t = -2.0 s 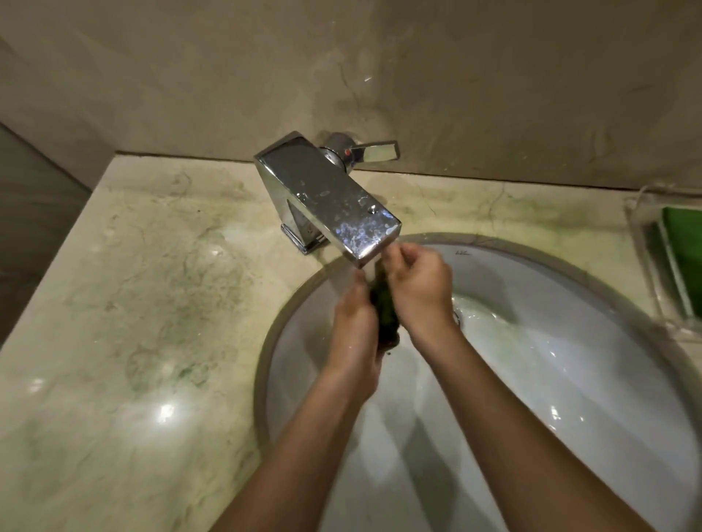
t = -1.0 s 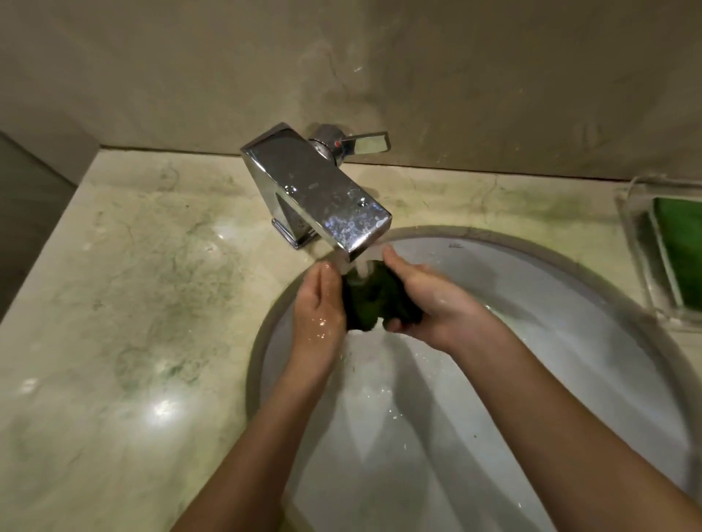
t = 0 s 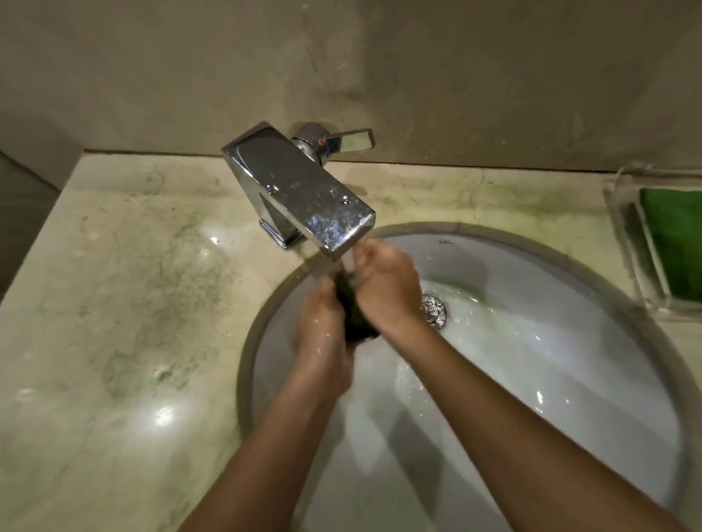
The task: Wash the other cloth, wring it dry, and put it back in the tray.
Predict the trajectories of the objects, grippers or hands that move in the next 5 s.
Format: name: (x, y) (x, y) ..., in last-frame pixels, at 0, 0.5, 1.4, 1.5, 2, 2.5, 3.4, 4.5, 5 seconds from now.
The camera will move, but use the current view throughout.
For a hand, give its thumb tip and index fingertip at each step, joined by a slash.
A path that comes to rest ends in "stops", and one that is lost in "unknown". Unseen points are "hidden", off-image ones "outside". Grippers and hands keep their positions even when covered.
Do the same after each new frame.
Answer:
dark green cloth: (352, 307) (333, 295) (355, 292) (343, 303) (360, 295) (344, 295) (347, 295) (359, 295) (360, 296)
left hand: (339, 273)/(357, 281) (313, 258)/(337, 268) (318, 266)/(337, 281) (316, 258)/(339, 266) (343, 260)/(366, 265) (333, 256)/(354, 260) (342, 268)/(359, 276) (345, 267)/(364, 291) (332, 270)/(361, 281)
right hand: (352, 233)/(348, 269) (310, 276)/(322, 279) (359, 240)/(344, 262) (319, 275)/(325, 287) (372, 225)/(364, 270) (343, 246)/(341, 278) (354, 232)/(350, 258) (372, 222)/(363, 263) (385, 179)/(375, 153)

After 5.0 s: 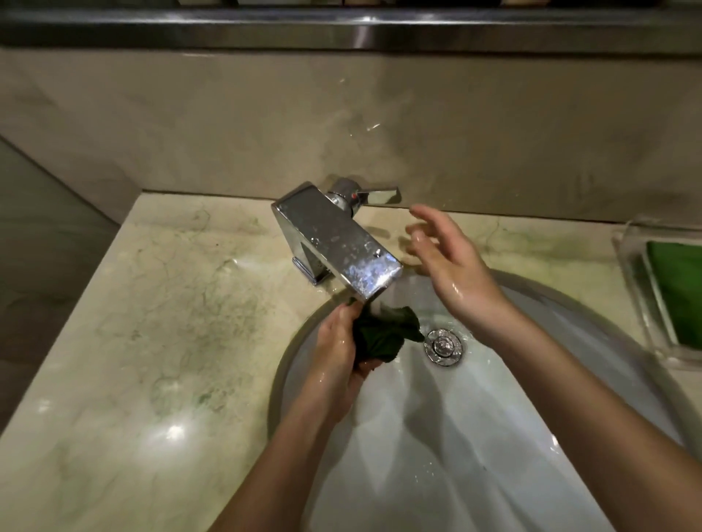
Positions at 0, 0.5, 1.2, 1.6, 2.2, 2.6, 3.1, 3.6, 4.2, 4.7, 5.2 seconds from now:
dark green cloth: (384, 332) (386, 315) (471, 372) (475, 373) (503, 389) (483, 406) (480, 407) (486, 405) (478, 409) (488, 418) (488, 429)
left hand: (359, 307)/(384, 318) (360, 285)/(386, 295) (443, 358)/(442, 354) (460, 346)/(473, 356) (523, 427)/(509, 384) (478, 420)/(469, 371) (514, 438)/(490, 425) (457, 383)/(468, 357) (485, 437)/(476, 435) (515, 469)/(491, 450) (441, 404)/(448, 400)
right hand: (411, 231)/(402, 207) (412, 240)/(386, 208) (480, 384)/(472, 354) (497, 405)/(500, 338) (548, 429)/(496, 360) (488, 447)/(492, 440) (492, 371)/(498, 385) (509, 439)/(480, 404) (509, 416)/(512, 411) (477, 374)/(498, 394) (497, 454)/(476, 455)

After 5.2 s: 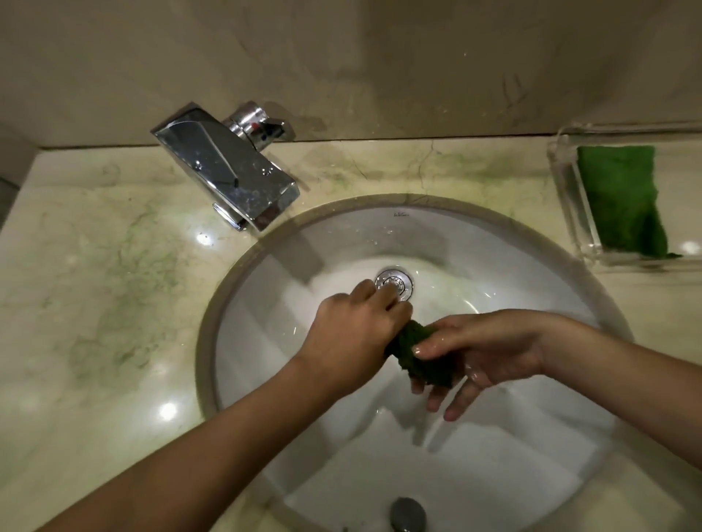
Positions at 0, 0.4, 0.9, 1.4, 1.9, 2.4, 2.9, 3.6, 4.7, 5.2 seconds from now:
dark green cloth: (417, 351) (412, 344) (427, 348) (405, 327) (412, 314) (417, 318) (426, 312) (425, 301) (427, 331) (422, 323)
left hand: (375, 335)/(382, 331) (399, 345)/(390, 352) (460, 397)/(422, 378) (411, 348)/(396, 328) (402, 320)/(395, 308) (413, 316)/(415, 306) (409, 304)/(401, 296) (409, 291)/(408, 282) (396, 330)/(412, 295) (467, 366)/(421, 351)
right hand: (415, 370)/(406, 377) (426, 339)/(430, 338) (413, 303)/(431, 320) (414, 352)/(412, 323) (435, 313)/(426, 294) (439, 304)/(422, 267) (434, 296)/(421, 275) (436, 284)/(436, 256) (415, 365)/(420, 352) (404, 281)/(432, 298)

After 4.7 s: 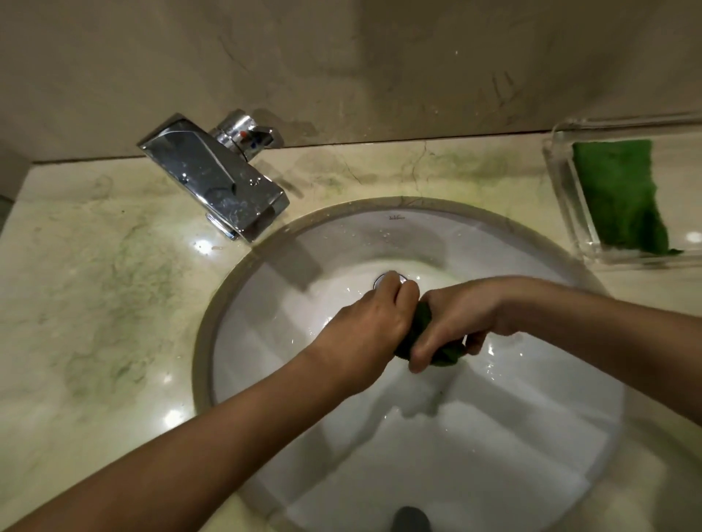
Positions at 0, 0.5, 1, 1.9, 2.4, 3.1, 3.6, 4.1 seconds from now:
dark green cloth: (424, 335) (419, 328) (427, 352) (422, 329) (431, 317) (425, 313) (543, 267) outside
left hand: (394, 334)/(409, 299) (465, 371)/(418, 357) (400, 356)/(391, 347) (414, 336)/(402, 341) (454, 359)/(429, 342) (444, 353)/(428, 296) (451, 330)/(443, 278) (529, 223)/(538, 191)
right hand: (413, 370)/(419, 357) (399, 286)/(428, 302) (426, 377)/(425, 349) (439, 329)/(434, 335) (428, 274)/(438, 295) (440, 321)/(426, 299) (562, 255)/(537, 231) outside

